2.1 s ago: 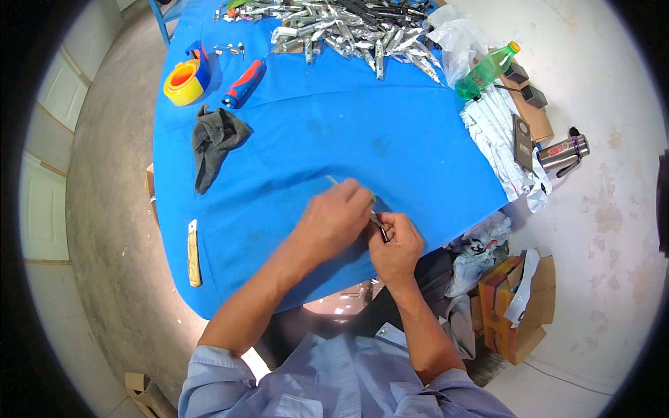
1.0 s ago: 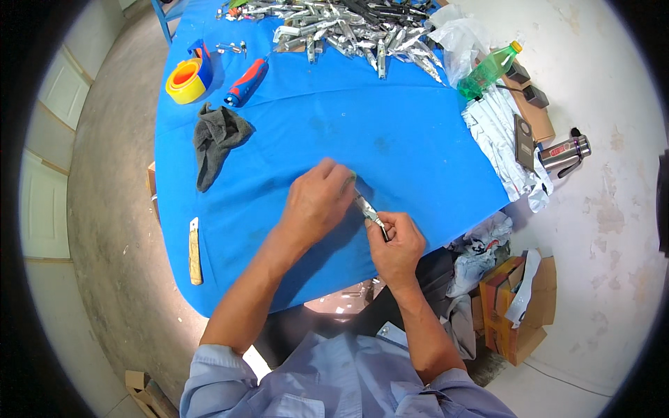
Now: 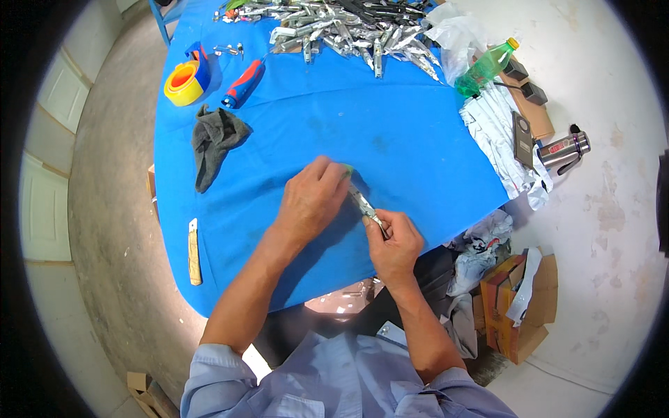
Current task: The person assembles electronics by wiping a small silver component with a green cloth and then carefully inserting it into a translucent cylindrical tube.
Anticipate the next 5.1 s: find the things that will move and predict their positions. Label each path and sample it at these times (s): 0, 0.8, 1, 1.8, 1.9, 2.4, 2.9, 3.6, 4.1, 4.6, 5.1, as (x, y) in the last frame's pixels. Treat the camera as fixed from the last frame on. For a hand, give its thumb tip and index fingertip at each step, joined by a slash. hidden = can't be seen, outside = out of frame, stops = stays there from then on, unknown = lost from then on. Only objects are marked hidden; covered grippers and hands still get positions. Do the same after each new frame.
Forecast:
silver pen-shaped component: (360, 201) (370, 208) (361, 198) (360, 196) (360, 195) (362, 196) (353, 178) (348, 172) (361, 193) (358, 189) (354, 190)
small green cloth: (347, 171) (365, 189) (343, 179) (341, 177) (343, 176) (354, 178) (372, 194) (366, 187) (336, 175) (321, 171) (292, 166)
left hand: (345, 179)/(342, 172) (361, 197)/(359, 188) (349, 182)/(346, 174) (343, 177)/(338, 170) (347, 180)/(343, 173) (348, 184)/(345, 175) (368, 204)/(367, 195) (366, 200)/(363, 192) (337, 171)/(332, 166) (320, 161)/(314, 159) (294, 150)/(289, 153)
right hand: (369, 220)/(376, 216) (371, 219)/(377, 213) (368, 216)/(376, 212) (365, 217)/(376, 217) (366, 217)/(376, 217) (367, 218)/(376, 219) (371, 217)/(377, 219) (377, 214)/(378, 215) (377, 213)/(380, 218) (366, 210)/(371, 221) (349, 209)/(357, 221)

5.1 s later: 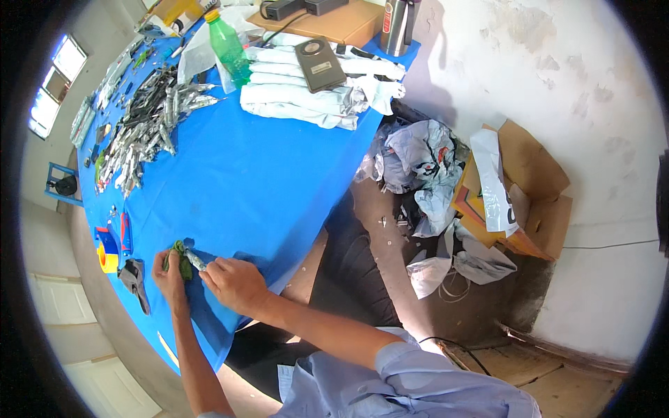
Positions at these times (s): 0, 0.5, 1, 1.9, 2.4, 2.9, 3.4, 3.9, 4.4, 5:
silver pen-shaped component: (195, 260) (195, 259) (198, 260) (213, 240) (209, 247) (233, 275) (242, 284) (232, 274) (243, 281) (243, 278)
small green cloth: (182, 260) (180, 258) (187, 255) (194, 233) (192, 244) (249, 292) (223, 286) (244, 294) (224, 288) (235, 283)
left hand: (172, 251)/(176, 253) (169, 249)/(172, 251) (177, 245)/(178, 246) (189, 235)/(188, 235) (183, 243)/(184, 242) (250, 296)/(241, 294) (222, 279)/(216, 279) (251, 298)/(244, 296) (221, 283)/(217, 283) (236, 284)/(231, 283)
right hand: (203, 274)/(217, 276) (201, 275)/(210, 274) (208, 266)/(222, 270) (230, 247)/(235, 239) (226, 258)/(227, 248) (260, 292)/(257, 285) (258, 297)/(255, 288) (263, 294)/(255, 284) stops

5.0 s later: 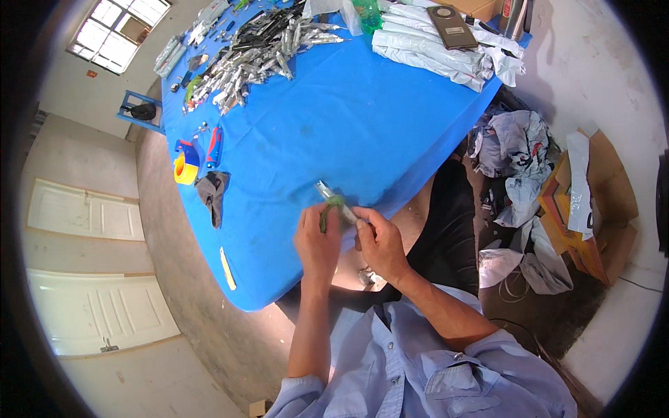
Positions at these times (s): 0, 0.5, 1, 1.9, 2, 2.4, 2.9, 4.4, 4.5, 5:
silver pen-shaped component: (341, 207) (336, 199) (345, 208) (343, 206) (342, 204) (346, 212) (339, 211) (334, 220) (331, 220) (333, 227)
small green cloth: (331, 209) (343, 219) (321, 196) (317, 194) (317, 192) (330, 202) (312, 200) (309, 211) (306, 214) (314, 216)
left hand: (333, 210)/(328, 208) (346, 226)/(339, 222) (324, 196)/(318, 195) (322, 190)/(314, 190) (319, 187)/(312, 188) (335, 202)/(327, 201) (316, 193)/(310, 193) (311, 200)/(305, 203) (308, 203)/(302, 205) (318, 220)/(311, 215)
right hand: (358, 222)/(351, 213) (359, 221)/(353, 211) (359, 219)/(352, 211) (360, 216)/(351, 208) (358, 216)/(351, 207) (359, 224)/(352, 213) (354, 230)/(353, 216) (344, 239)/(349, 235) (339, 241)/(346, 240) (338, 243)/(347, 240)

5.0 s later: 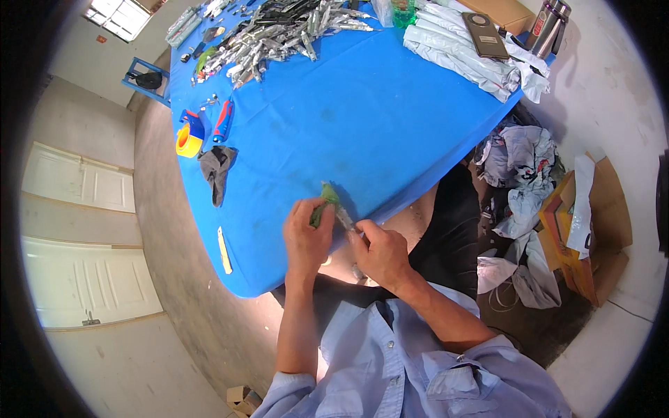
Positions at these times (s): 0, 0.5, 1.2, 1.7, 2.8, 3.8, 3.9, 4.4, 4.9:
silver pen-shaped component: (343, 216) (345, 216) (341, 212) (332, 198) (344, 221) (326, 206) (317, 201) (318, 202) (328, 210)
small green cloth: (325, 203) (326, 203) (303, 206) (339, 219) (330, 213) (329, 218) (323, 215) (327, 215) (314, 219)
left hand: (329, 207)/(322, 202) (331, 210)/(325, 205) (288, 199)/(283, 198) (339, 226)/(332, 219) (333, 216)/(326, 212) (332, 217)/(325, 214) (327, 215)/(319, 213) (330, 218)/(323, 215) (316, 213)/(309, 212)

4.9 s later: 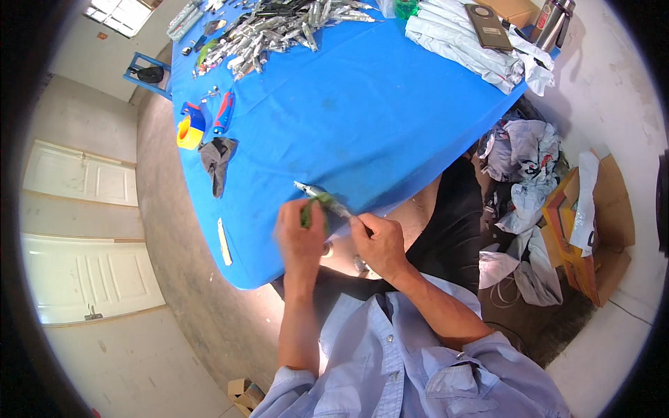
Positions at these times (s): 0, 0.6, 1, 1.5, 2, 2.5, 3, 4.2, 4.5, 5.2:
silver pen-shaped component: (329, 202) (319, 200) (328, 207) (333, 211) (328, 181) (303, 142) (290, 138) (282, 146) (277, 143) (278, 142)
small green cloth: (315, 210) (329, 213) (305, 216) (309, 204) (270, 191) (273, 147) (274, 148) (265, 144) (261, 149) (264, 143)
left hand: (317, 205)/(309, 203) (331, 209)/(322, 207) (303, 208)/(296, 207) (312, 199)/(303, 200) (257, 181)/(255, 185) (267, 136)/(265, 140) (274, 139)/(270, 142) (272, 145)/(265, 143) (263, 145)/(260, 144) (267, 141)/(262, 140)
right hand: (351, 219)/(358, 230) (352, 225)/(360, 234) (353, 223)/(359, 231) (357, 224)/(361, 228) (355, 168)/(356, 177) (310, 112)/(316, 122) (290, 116)/(291, 108) (285, 155)/(288, 143) stops

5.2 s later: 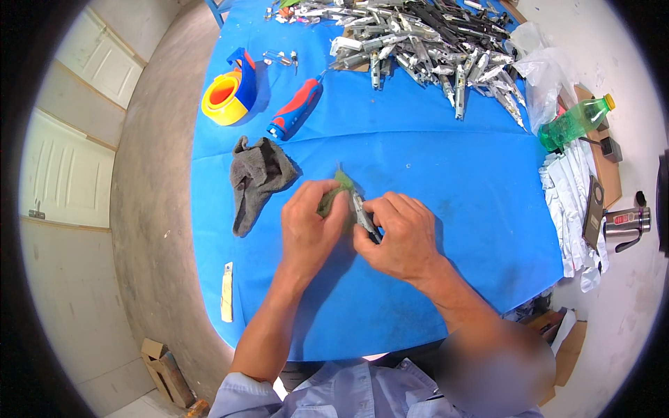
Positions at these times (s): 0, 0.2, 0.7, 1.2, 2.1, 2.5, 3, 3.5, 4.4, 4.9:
silver pen-shaped component: (359, 209) (361, 211) (360, 210) (360, 209) (364, 203) (357, 188) (383, 199) (376, 203) (405, 310) (397, 315)
small green cloth: (336, 194) (338, 197) (337, 198) (337, 199) (359, 218) (371, 214) (370, 192) (362, 190) (379, 268) (391, 320)
left hand: (342, 195)/(335, 187) (346, 200)/(338, 190) (343, 196)/(336, 189) (345, 195)/(336, 191) (362, 230)/(365, 217) (372, 230)/(374, 219) (371, 214)/(373, 205) (364, 204)/(363, 198) (387, 267)/(380, 253) (392, 337)/(397, 330)
right hand: (361, 228)/(372, 217) (362, 229)/(372, 217) (364, 229)/(372, 218) (364, 228)/(373, 218) (378, 232)/(371, 208) (386, 231)/(374, 202) (389, 223)/(384, 195) (385, 223)/(381, 201) (418, 332)/(408, 319) (400, 338)/(392, 323)

